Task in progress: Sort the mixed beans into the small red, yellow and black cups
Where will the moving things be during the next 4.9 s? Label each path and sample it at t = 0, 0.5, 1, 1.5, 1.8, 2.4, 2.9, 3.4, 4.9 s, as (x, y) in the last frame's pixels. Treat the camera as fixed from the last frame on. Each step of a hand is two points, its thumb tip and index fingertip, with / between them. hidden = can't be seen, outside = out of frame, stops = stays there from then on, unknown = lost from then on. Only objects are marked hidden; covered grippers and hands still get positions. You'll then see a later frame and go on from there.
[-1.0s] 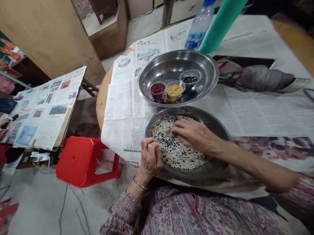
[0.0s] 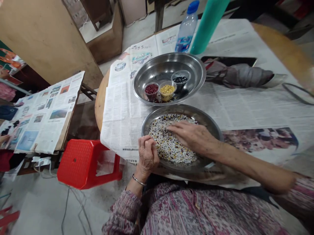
right hand: (176, 133)/(166, 131) (169, 148)/(166, 152) (182, 131)/(174, 132) (176, 141)/(175, 146) (185, 154)/(183, 160) (171, 137)/(168, 140) (176, 145)/(170, 148) (157, 143)/(153, 142) (167, 130)/(165, 124)

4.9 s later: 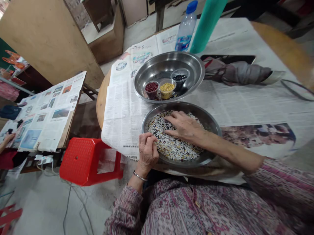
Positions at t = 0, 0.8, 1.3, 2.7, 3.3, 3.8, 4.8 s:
left hand: (152, 141)/(158, 142) (150, 141)/(155, 139) (170, 154)/(166, 137) (173, 138)/(174, 131) (173, 150)/(173, 142) (165, 132)/(168, 122) (163, 140)/(157, 125)
right hand: (166, 127)/(164, 122) (164, 125)/(161, 127) (195, 142)/(186, 131) (181, 133)/(179, 135) (183, 146)/(175, 140) (181, 125)/(173, 122) (190, 124)/(184, 121)

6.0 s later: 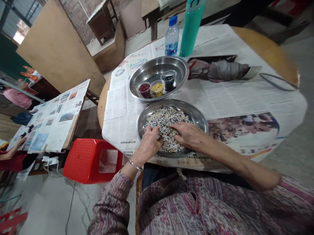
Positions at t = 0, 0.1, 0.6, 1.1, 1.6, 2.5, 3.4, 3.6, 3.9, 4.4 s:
left hand: (159, 140)/(161, 131) (161, 135)/(162, 126) (168, 145)/(172, 136) (157, 125)/(161, 119) (165, 127)/(167, 127) (169, 126)/(172, 123) (177, 148)/(187, 149) (180, 133)/(187, 128) (155, 123)/(159, 122) (174, 119)/(180, 119)
right hand: (175, 133)/(168, 127) (171, 133)/(165, 127) (178, 138)/(170, 137) (167, 116)/(162, 113) (171, 124)/(166, 124) (184, 128)/(176, 127) (187, 129)/(185, 131) (190, 127)/(187, 127) stops

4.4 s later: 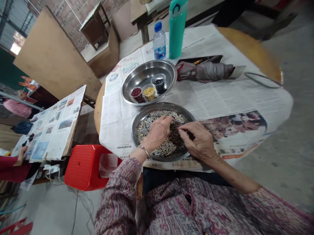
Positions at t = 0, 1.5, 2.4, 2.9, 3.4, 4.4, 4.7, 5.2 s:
left hand: (167, 123)/(173, 122) (172, 138)/(176, 137) (183, 133)/(177, 115) (162, 146)/(160, 141) (164, 126)/(167, 121) (149, 138)/(153, 138) (151, 142)/(154, 142) (168, 156)/(166, 144)
right hand: (180, 131)/(177, 131) (184, 129)/(184, 134) (187, 128)/(184, 134) (186, 128)/(184, 135) (185, 128)/(184, 135) (177, 132)/(175, 131) (165, 141)/(166, 138) (164, 124)/(163, 121)

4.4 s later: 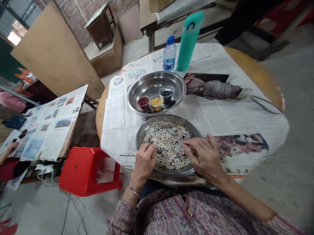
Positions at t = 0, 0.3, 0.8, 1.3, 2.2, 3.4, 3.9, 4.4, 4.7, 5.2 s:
single red bean: hidden hidden hidden hidden hidden (170, 144) (169, 146) (166, 135) (145, 102) hidden
left hand: (155, 148)/(158, 149) (156, 153)/(159, 153) (173, 168)/(172, 156) (165, 140)/(165, 137) (157, 143)/(156, 142) (157, 147)/(164, 144) (158, 147)/(164, 145) (159, 149)/(162, 146) (163, 154)/(163, 150) (158, 154)/(157, 153)
right hand: (185, 146)/(182, 145) (170, 154)/(171, 149) (170, 136)/(168, 131) (173, 155)/(171, 157) (173, 145)/(173, 145) (167, 143)/(171, 146) (166, 146)/(171, 148) (162, 135)/(167, 137) (145, 102)/(144, 104) (162, 123)/(159, 124)

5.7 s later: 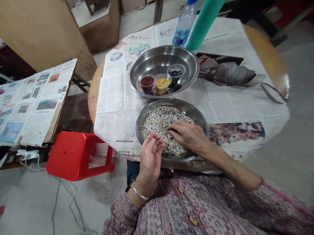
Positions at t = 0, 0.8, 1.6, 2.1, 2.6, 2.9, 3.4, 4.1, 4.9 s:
right hand: (170, 129)/(168, 132) (151, 83)/(147, 79) (172, 130)/(170, 132) (164, 125)/(159, 126) (163, 124)/(159, 125) (163, 133)/(157, 133) (161, 109)/(159, 112) (163, 128)/(162, 129) (170, 113)/(166, 113)

